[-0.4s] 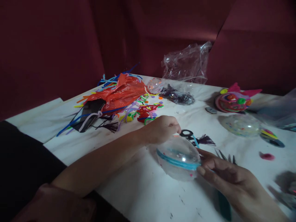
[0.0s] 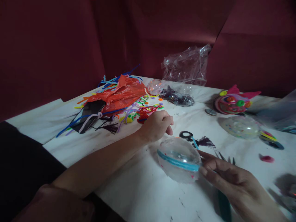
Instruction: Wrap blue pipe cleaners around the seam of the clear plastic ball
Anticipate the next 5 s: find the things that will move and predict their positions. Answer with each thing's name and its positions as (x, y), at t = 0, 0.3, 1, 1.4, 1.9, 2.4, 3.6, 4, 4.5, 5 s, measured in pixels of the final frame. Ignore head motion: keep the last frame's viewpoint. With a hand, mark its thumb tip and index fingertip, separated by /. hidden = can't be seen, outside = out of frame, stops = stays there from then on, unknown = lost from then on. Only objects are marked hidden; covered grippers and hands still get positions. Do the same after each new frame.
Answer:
clear plastic ball: (179, 160) (179, 160) (179, 160) (179, 160) (182, 163) (186, 162) (183, 161) stops
light blue pipe cleaners: (179, 164) (179, 164) (179, 164) (179, 165) (196, 145) (202, 144) (197, 166) (197, 166) (194, 166) (193, 164)
left hand: (172, 120)/(171, 126) (169, 126)/(174, 126) (163, 124)/(170, 123) (172, 123)/(170, 131) (212, 175)/(191, 146) (211, 189)/(197, 136) (195, 182)/(197, 146) (196, 179)/(197, 147) (198, 179)/(194, 152) (199, 176)/(194, 151)
right hand: (199, 166)/(197, 177) (200, 160)/(206, 173) (202, 166)/(200, 178) (203, 168)/(201, 179) (203, 169)/(197, 175) unknown

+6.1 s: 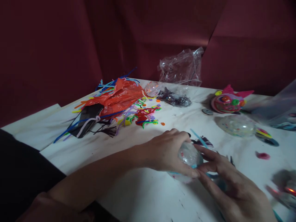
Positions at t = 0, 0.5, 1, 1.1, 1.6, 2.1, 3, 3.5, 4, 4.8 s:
clear plastic ball: (184, 161) (182, 160) (182, 161) (182, 161) (182, 161) (182, 161) (178, 158) (176, 156) (176, 156) (175, 153)
light blue pipe cleaners: (194, 166) (191, 165) (191, 165) (191, 165) (191, 168) (190, 167) (192, 157) (190, 156) (187, 155) (176, 149)
left hand: (197, 178)/(192, 145) (189, 175)/(187, 139) (186, 175)/(186, 141) (186, 175)/(187, 141) (185, 180)/(191, 142) (183, 178)/(192, 143) (193, 166)/(185, 139) (190, 166)/(183, 140) (185, 159)/(185, 137) (182, 144)/(184, 136)
right hand: (200, 170)/(197, 172) (204, 169)/(201, 170) (199, 165)/(199, 169) (198, 166)/(198, 169) (195, 168)/(198, 173) (198, 168)/(197, 173) (192, 160)/(194, 166) (194, 159)/(195, 162) (196, 158)/(195, 160) (190, 154)/(199, 165)

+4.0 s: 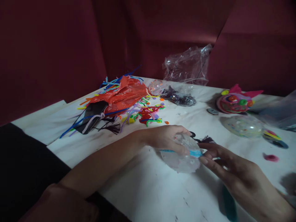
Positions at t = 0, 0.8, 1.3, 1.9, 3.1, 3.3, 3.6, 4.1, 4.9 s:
light blue pipe cleaners: (193, 153) (182, 147) (194, 149) (195, 151) (193, 149) (194, 152) (193, 152) (192, 150) (184, 154)
left hand: (192, 157)/(190, 136) (188, 142)/(189, 135) (190, 152)/(189, 136) (195, 152)/(190, 137) (191, 153)/(189, 136) (192, 155)/(190, 137) (191, 155)/(190, 137) (189, 153)/(190, 136) (189, 154)/(191, 141)
right hand: (204, 156)/(202, 159) (198, 152)/(205, 164) (200, 151)/(202, 162) (197, 150)/(203, 162) unknown

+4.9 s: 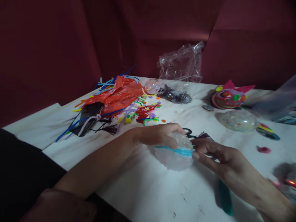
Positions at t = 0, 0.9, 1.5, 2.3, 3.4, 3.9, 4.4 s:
clear plastic ball: (174, 152) (175, 152) (178, 155) (182, 153) (176, 156) (176, 156) (177, 152)
light blue pipe cleaners: (179, 151) (176, 149) (179, 153) (188, 148) (189, 151) (190, 150) (186, 145)
left hand: (183, 151)/(186, 138) (175, 147)/(185, 133) (179, 152)/(185, 134) (184, 154)/(188, 136) (188, 156)/(186, 138) (188, 156)/(186, 138) (183, 151)/(183, 135)
right hand: (193, 151)/(195, 161) (192, 152)/(195, 162) (191, 151)/(200, 159) (198, 151)/(202, 158) (190, 152)/(195, 160) (191, 150)/(194, 159) (198, 143)/(199, 150)

